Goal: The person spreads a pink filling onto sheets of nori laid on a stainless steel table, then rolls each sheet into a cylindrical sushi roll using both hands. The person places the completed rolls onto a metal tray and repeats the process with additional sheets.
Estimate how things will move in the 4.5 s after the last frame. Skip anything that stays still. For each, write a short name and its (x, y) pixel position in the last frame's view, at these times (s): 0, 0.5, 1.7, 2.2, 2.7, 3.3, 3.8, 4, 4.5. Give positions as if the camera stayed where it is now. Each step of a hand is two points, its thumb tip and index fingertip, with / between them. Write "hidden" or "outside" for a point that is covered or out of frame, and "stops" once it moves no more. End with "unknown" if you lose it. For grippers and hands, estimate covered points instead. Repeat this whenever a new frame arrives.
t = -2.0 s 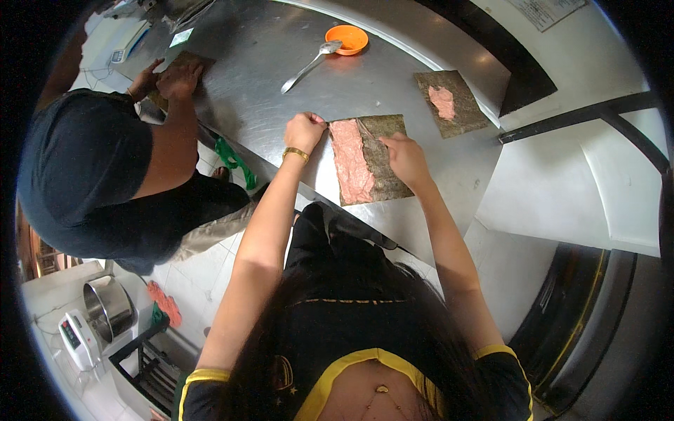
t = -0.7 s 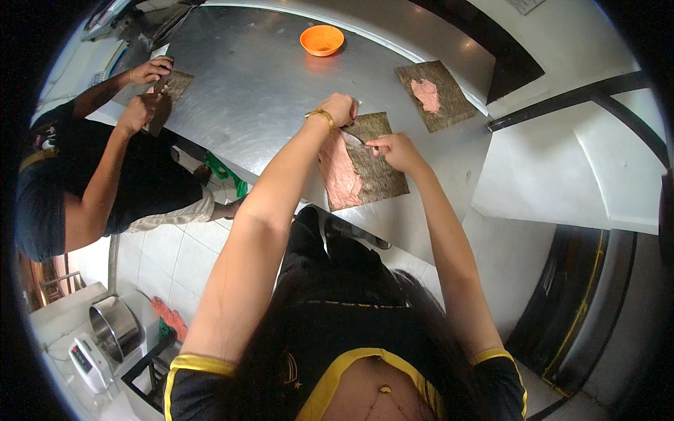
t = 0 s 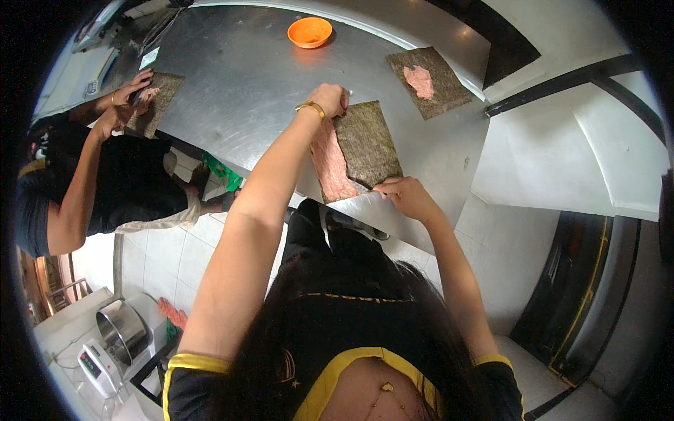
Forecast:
metal spoon: (372, 191) (366, 195) (359, 185) (361, 176) (357, 158) (336, 113) (340, 111) (351, 107) (350, 121)
left hand: (337, 111)/(342, 107) (303, 146)/(301, 146) (310, 177)/(316, 164) (310, 175)/(314, 162) stops
right hand: (391, 193)/(376, 190) (380, 213)/(374, 196) (363, 202)/(359, 185) (368, 187)/(361, 169) (375, 170)/(359, 153) (343, 115)/(340, 112) (347, 111)/(350, 111) (365, 109)/(354, 106) (368, 126)/(354, 121)

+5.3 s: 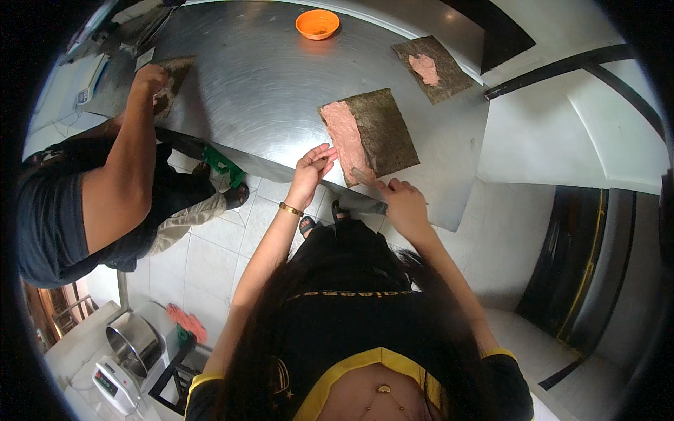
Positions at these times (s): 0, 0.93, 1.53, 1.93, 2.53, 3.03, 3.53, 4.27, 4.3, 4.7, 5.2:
metal spoon: (375, 183) (374, 176) (382, 165) (375, 142) (380, 126) (377, 145) (382, 152) (377, 141) (376, 140) (358, 101) (346, 92)
left hand: (325, 160)/(328, 145) (330, 171)/(330, 155) (343, 183)/(334, 157) stops
right hand: (390, 198)/(380, 183) (390, 191)/(379, 176) (399, 175)/(387, 163) (394, 152)/(380, 140) (393, 136)/(384, 126) (392, 152)/(380, 145) (402, 161)/(388, 152) (396, 147)/(379, 138) (395, 146)/(378, 136) (372, 103)/(358, 97) (354, 95)/(350, 93)

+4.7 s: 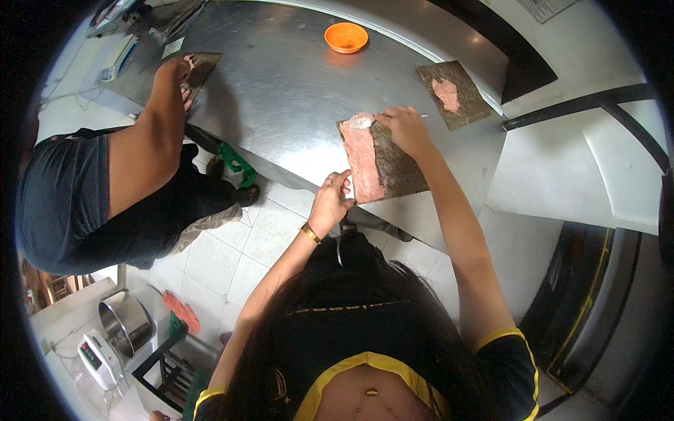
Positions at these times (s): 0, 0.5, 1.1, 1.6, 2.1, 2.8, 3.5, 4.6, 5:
metal spoon: (377, 119) (366, 109) (384, 116) (389, 138) (377, 117) (394, 120) (382, 142) (393, 195) (396, 151)
left hand: (350, 202)/(350, 173) (351, 202)/(352, 173) (351, 202)/(352, 172) (338, 163)/(332, 146) (336, 136)/(331, 129) (324, 170)/(328, 157) (373, 114)/(375, 107) (321, 164)/(321, 149) (307, 204)/(308, 186)
right hand: (390, 122)/(377, 115) (373, 113)/(369, 110) (395, 116)/(388, 113) (399, 144)/(392, 138) (394, 121)/(382, 117) (406, 130)/(396, 122) (395, 150)/(385, 140) (402, 210)/(396, 195) (408, 170)/(398, 153)

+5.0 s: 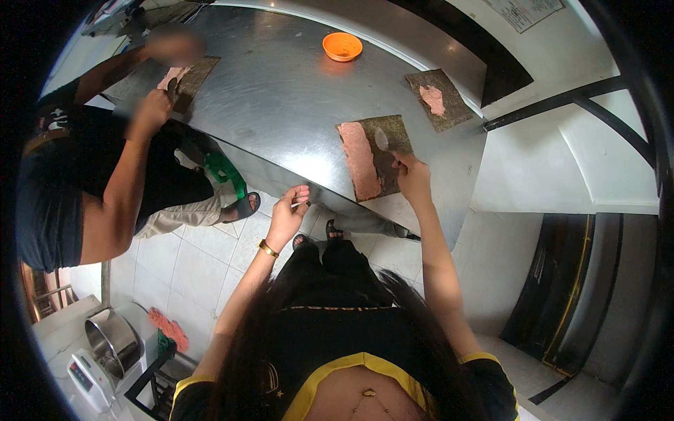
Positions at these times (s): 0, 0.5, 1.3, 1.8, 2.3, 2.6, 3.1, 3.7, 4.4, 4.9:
metal spoon: (391, 152) (378, 198) (378, 149) (402, 175) (389, 208) (382, 185) (374, 153) (375, 122) (366, 113) (375, 159)
left hand: (305, 205)/(306, 187) (311, 208)/(313, 191) (328, 175)/(330, 163) (330, 177)/(332, 165) (348, 197)/(331, 161) stops
right hand: (402, 169)/(392, 154) (381, 210)/(376, 192) (385, 167)/(380, 154) (414, 191)/(404, 176) (401, 224)/(392, 208) (394, 206)/(387, 188) (388, 168)/(378, 154) (390, 127)/(377, 123) (385, 111)/(368, 110) (391, 164)/(381, 160)

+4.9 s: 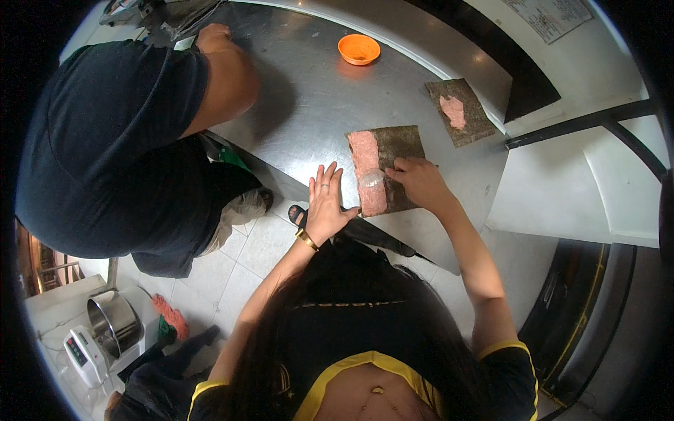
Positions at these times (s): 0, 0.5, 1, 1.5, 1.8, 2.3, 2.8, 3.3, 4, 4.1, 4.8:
metal spoon: (385, 173) (387, 136) (384, 132) (391, 202) (391, 212) (407, 205) (399, 196) (389, 126) (401, 126) (403, 133) (387, 142)
right hand: (402, 178)/(392, 173) (404, 146)/(395, 140) (401, 136)/(388, 131) (408, 208)/(394, 198) (408, 226)/(397, 212) (422, 216)/(409, 206) (415, 206)/(402, 195) (403, 135)/(389, 127) (413, 131)/(403, 126) (414, 141)/(406, 136) (396, 150)/(392, 144)

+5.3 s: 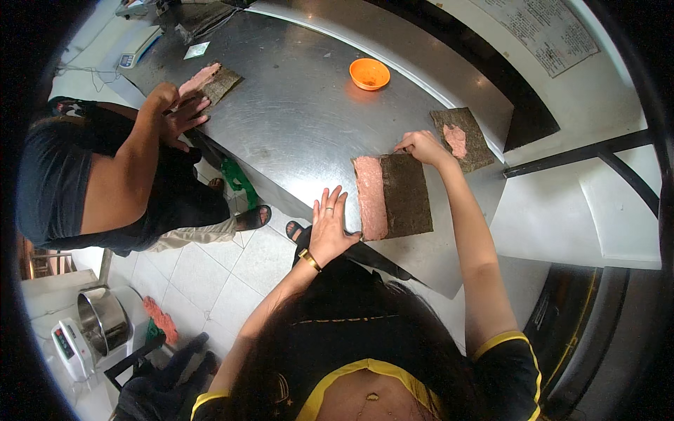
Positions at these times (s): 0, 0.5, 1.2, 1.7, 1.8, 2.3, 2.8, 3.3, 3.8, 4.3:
metal spoon: (398, 149) (377, 141) (388, 187) (459, 180) stops
left hand: (356, 235)/(344, 193) (356, 234)/(343, 193) (342, 204)/(337, 183) (340, 154)/(338, 153) (336, 161)/(335, 161) (328, 212)/(335, 211) (339, 219)/(346, 217) (354, 191)/(357, 184) (367, 181)/(364, 173) (373, 182)/(370, 172)
right hand: (409, 147)/(396, 148) (392, 135)/(378, 136) (403, 183)/(387, 179) (455, 190)/(457, 182) (457, 192)/(460, 183) (363, 249)/(362, 242) (365, 241)/(367, 238) (379, 238)/(380, 235) (387, 239)/(389, 237) (392, 237)/(400, 226)

